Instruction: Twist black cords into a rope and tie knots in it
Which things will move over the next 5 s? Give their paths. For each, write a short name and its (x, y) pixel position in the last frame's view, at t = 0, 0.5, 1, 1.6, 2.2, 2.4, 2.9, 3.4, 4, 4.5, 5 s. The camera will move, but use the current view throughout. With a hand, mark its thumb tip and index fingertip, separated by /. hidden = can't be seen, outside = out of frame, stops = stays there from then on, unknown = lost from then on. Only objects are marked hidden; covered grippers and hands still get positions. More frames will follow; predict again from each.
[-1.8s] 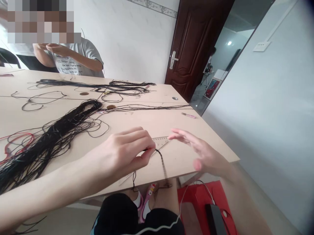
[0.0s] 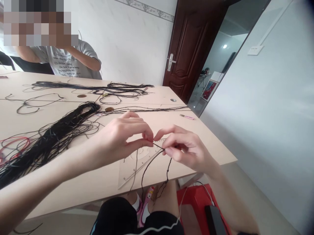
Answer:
black twisted cord rope: (163, 149) (159, 137) (161, 136) (153, 149) (154, 151) (154, 152) (155, 151) (161, 149) (165, 145) (166, 153) (167, 143)
left hand: (152, 139)/(150, 143) (152, 171)/(158, 174) (164, 201)/(162, 195) (145, 141)/(146, 144) (150, 150)/(152, 150) (151, 150)/(152, 152) (153, 149)/(152, 152) (144, 148)/(144, 153) (143, 183)/(138, 171) (154, 134)/(154, 142) (150, 140)/(155, 142)
right hand: (165, 152)/(163, 159) (160, 138)/(156, 144) (161, 135)/(159, 143) (152, 151)/(154, 156) (150, 153)/(154, 159) (150, 155)/(153, 161) (154, 156)/(158, 162) (165, 151)/(164, 159) (169, 147)/(169, 157) (171, 153)/(169, 161) (171, 145)/(166, 150)

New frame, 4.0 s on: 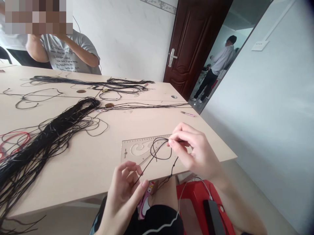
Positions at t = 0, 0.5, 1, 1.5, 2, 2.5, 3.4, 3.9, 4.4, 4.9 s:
black twisted cord rope: (167, 141) (168, 148) (170, 139) (165, 140) (160, 139) (155, 140) (152, 139) (159, 138) (158, 141) (162, 139)
left hand: (144, 178)/(139, 167) (156, 129)/(156, 137) (152, 136)/(157, 138) (163, 145)/(162, 152) (157, 156)/(157, 156) (156, 149)/(152, 150) (156, 151)/(154, 146) (146, 154)/(137, 143) (149, 150)/(145, 146) (140, 153)/(141, 152)
right hand: (171, 143)/(171, 153) (173, 149)/(171, 156) (173, 141)/(168, 146) (169, 142)/(163, 146) (166, 141)/(163, 147) (159, 140)/(156, 146) (153, 138)/(151, 144) (159, 137)/(159, 145) (161, 142)/(164, 151) (166, 140)/(164, 148)

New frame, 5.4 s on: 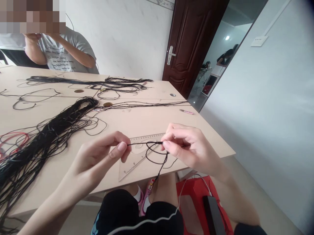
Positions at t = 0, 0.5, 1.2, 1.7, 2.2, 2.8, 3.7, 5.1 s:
left hand: (126, 144)/(129, 153) (143, 156)/(142, 147) (144, 153)/(145, 152) (146, 154)/(143, 155) (143, 152)/(144, 146) (145, 154)/(144, 150) (139, 148)/(144, 146) (147, 155)/(146, 152)

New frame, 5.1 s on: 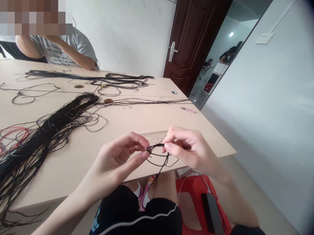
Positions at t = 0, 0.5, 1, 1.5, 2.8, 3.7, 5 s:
black twisted cord rope: (163, 146) (164, 142) (165, 143) (164, 144) (165, 153) (166, 146) (165, 142)
left hand: (149, 153)/(148, 150) (146, 146)/(148, 146) (149, 150)/(148, 146) (146, 146)/(149, 145) (111, 147)/(115, 151) (103, 128)/(102, 117) (155, 152)/(155, 146)
right hand: (163, 147)/(164, 156) (165, 143)/(166, 152) (165, 143)/(166, 154) (164, 143)/(165, 154) (167, 154)/(168, 163) (168, 148)/(168, 158) (166, 141)/(165, 148)

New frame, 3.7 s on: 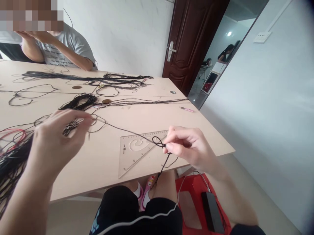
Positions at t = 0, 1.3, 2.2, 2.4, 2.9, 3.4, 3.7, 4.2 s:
black twisted cord rope: (163, 146) (163, 141) (162, 140) (158, 134) (157, 134) (161, 133) (161, 136) (161, 135)
left hand: (101, 129)/(99, 118) (152, 152)/(152, 146) (141, 137)/(146, 130) (159, 150)/(161, 149) (159, 144)/(163, 145) (164, 157)/(167, 162) (149, 159)/(154, 156) (150, 139)/(152, 141)
right hand: (165, 148)/(166, 158) (163, 141)/(162, 148) (162, 139)/(159, 145) (158, 131)/(156, 136) (157, 133)/(152, 135) (162, 128)/(157, 132) (161, 131)/(154, 134) (162, 134)/(158, 137)

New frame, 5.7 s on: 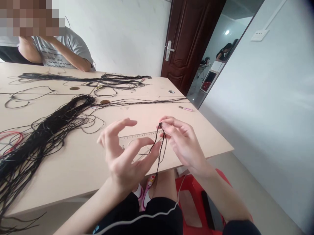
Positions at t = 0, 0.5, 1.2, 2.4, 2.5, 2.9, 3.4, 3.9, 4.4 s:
black twisted cord rope: (161, 131) (156, 131) (156, 135) (155, 133) (154, 134) stops
left hand: (151, 143)/(151, 143) (157, 139)/(159, 139) (154, 135)/(154, 138) (152, 133)/(151, 134) (150, 133)/(152, 134) (148, 132)/(154, 136) (148, 129)/(151, 133) (147, 129)/(151, 133) (138, 125)/(145, 132)
right hand: (162, 125)/(158, 130) (158, 128)/(154, 132) (157, 133)/(152, 135) (156, 137)/(153, 137) (155, 138)/(153, 138) (153, 139)/(151, 135) (155, 138)/(151, 138) (156, 136)/(155, 140) (154, 137)/(152, 143)

